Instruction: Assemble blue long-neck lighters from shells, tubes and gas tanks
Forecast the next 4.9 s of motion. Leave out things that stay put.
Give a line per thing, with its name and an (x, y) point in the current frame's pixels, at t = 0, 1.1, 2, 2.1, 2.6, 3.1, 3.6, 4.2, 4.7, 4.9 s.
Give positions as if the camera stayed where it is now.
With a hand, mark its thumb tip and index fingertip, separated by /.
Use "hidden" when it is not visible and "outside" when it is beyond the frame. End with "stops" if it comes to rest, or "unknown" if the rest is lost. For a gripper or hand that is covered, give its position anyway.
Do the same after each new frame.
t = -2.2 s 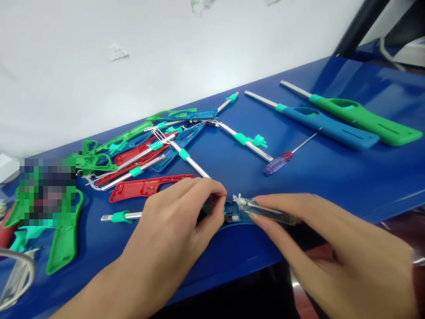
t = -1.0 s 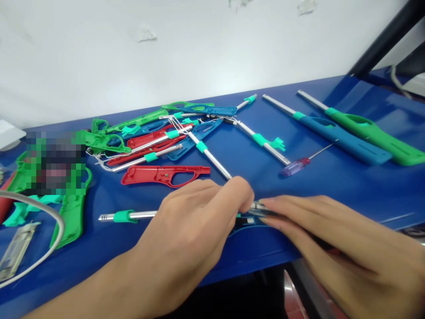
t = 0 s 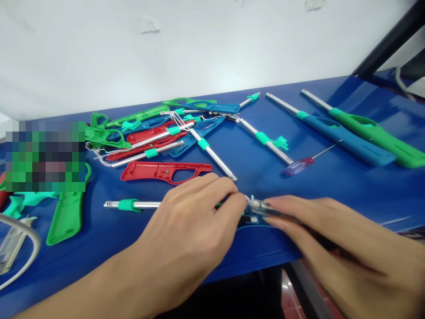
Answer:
clear gas tank: (274, 212) (276, 212) (276, 214) (277, 214) (275, 213) (279, 213) stops
left hand: (234, 205)/(244, 206) (231, 203)/(242, 207) (242, 212)/(243, 217) (240, 211)/(243, 218) (238, 209)/(242, 218) (233, 205)/(241, 217) (235, 203)/(246, 219) (239, 205)/(252, 214) (236, 207)/(244, 209) (242, 208)/(246, 214)
right hand: (287, 218)/(272, 215) (283, 218)/(270, 211) (283, 216)/(270, 217) (284, 215)/(271, 215) (282, 216)/(271, 217) (282, 214)/(273, 216) (282, 210)/(274, 213) (282, 210)/(275, 212) (282, 212)/(274, 212) (284, 213)/(272, 214)

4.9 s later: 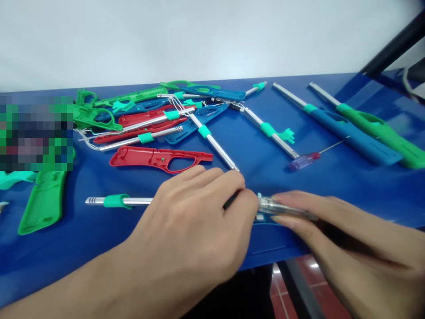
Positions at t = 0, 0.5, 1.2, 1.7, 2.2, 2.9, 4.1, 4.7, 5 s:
clear gas tank: (287, 209) (285, 210) (287, 211) (289, 208) (288, 208) (284, 204) (274, 202) (267, 201) (268, 203)
open blue lighter body with metal tube: (236, 214) (235, 214) (237, 213) (238, 212) (236, 210) (234, 209) (234, 208) (228, 207) (227, 209)
left hand: (246, 201)/(247, 208) (240, 201)/(243, 213) (256, 201)/(262, 209) (255, 205)/(263, 185) (236, 219)/(246, 208) (237, 223)/(245, 207) (235, 217)/(248, 214) (228, 220)/(240, 190) (235, 224)/(236, 197)
right hand: (289, 209)/(276, 209) (285, 216)/(271, 213) (286, 211)/(277, 209) (288, 207)/(280, 206) (284, 214)/(281, 203) (292, 212)/(278, 199) (282, 201)/(264, 193) (283, 216)/(262, 197) (267, 200)/(266, 201)

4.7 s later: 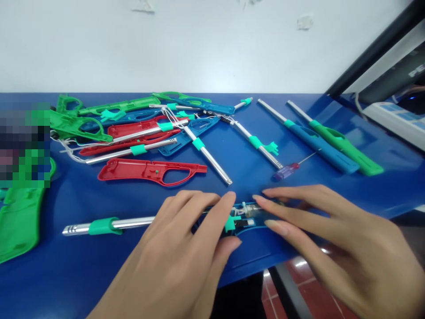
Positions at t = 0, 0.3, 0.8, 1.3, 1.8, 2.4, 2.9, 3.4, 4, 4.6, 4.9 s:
clear gas tank: (259, 210) (259, 212) (284, 247) hidden (361, 318) (338, 309) (334, 313) (333, 311) (266, 230) stops
open blue lighter body with metal tube: (224, 219) (223, 220) (231, 242) (274, 303) (256, 266) (250, 259) (252, 260) (239, 261) (217, 231) stops
left hand: (225, 231)/(235, 201) (231, 235)/(231, 208) (243, 263)/(241, 233) unknown
right hand: (273, 223)/(254, 207) (259, 209)/(258, 210) (270, 246)/(245, 222) unknown

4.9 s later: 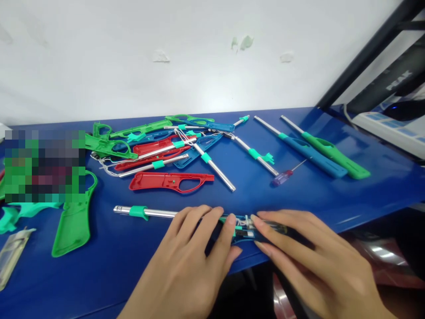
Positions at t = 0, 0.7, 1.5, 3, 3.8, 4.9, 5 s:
open blue lighter body with metal tube: (228, 227) (227, 226) (228, 225) (229, 226) (225, 222) (224, 221) (223, 219)
left hand: (234, 254)/(236, 226) (235, 241)/(243, 214) (241, 232)/(249, 226) (240, 230)/(249, 230) (238, 228)/(248, 209) (240, 232)/(253, 218) (233, 227)/(247, 206)
right hand: (271, 244)/(256, 224) (269, 243)/(255, 224) (269, 242)/(256, 222) (269, 240)/(255, 222) (268, 238)/(254, 215) (268, 241)/(257, 224) (269, 241)/(257, 223)

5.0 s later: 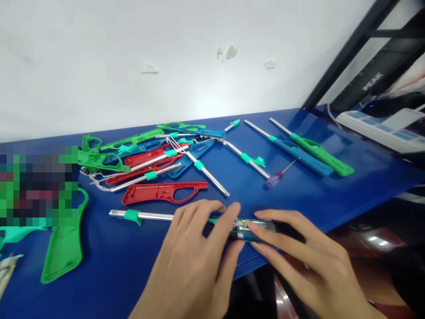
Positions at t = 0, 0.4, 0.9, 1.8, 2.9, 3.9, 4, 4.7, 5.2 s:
hollow blue shell half: (193, 159) (193, 159) (193, 159) (193, 159) (193, 159) (191, 159) (191, 159) (199, 155) (205, 149)
metal tube with green collar and wires: (203, 169) (203, 169) (203, 169) (203, 169) (203, 169) (203, 169) (203, 169) (209, 175) (210, 186)
left hand: (228, 235)/(241, 212) (220, 238)/(233, 223) (223, 235)/(233, 227) (224, 239)/(245, 221) (222, 257)/(231, 213) (234, 245)/(241, 223) stops
right hand: (264, 245)/(251, 228) (264, 243)/(250, 227) (263, 242)/(250, 227) (268, 210)/(251, 205) (24, 295)/(33, 265) (199, 150)/(197, 143) (202, 156)/(201, 149) (213, 153)/(216, 150) (230, 135)/(229, 141)

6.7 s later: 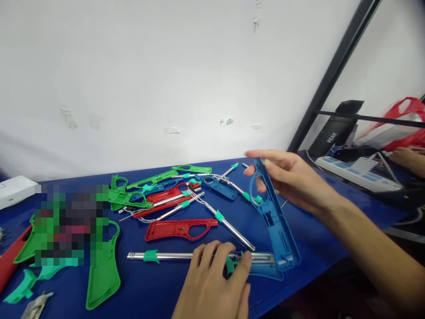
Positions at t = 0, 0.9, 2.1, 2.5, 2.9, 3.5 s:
hollow blue shell half: (276, 217) (243, 221) stops
blue shell cover with green switch: (161, 186) (161, 186) (169, 179) (257, 206) (269, 286) (234, 240)
left hand: (236, 274)/(249, 255) (236, 276)/(250, 257) (254, 282)/(249, 254) (241, 279)/(251, 248) (251, 248)/(243, 234) (233, 245)/(211, 224)
right hand: (260, 165)/(241, 156) (213, 184)/(215, 180) (180, 160)/(184, 162) (236, 165)/(236, 170) (224, 236)/(216, 246) (248, 255)/(234, 228)

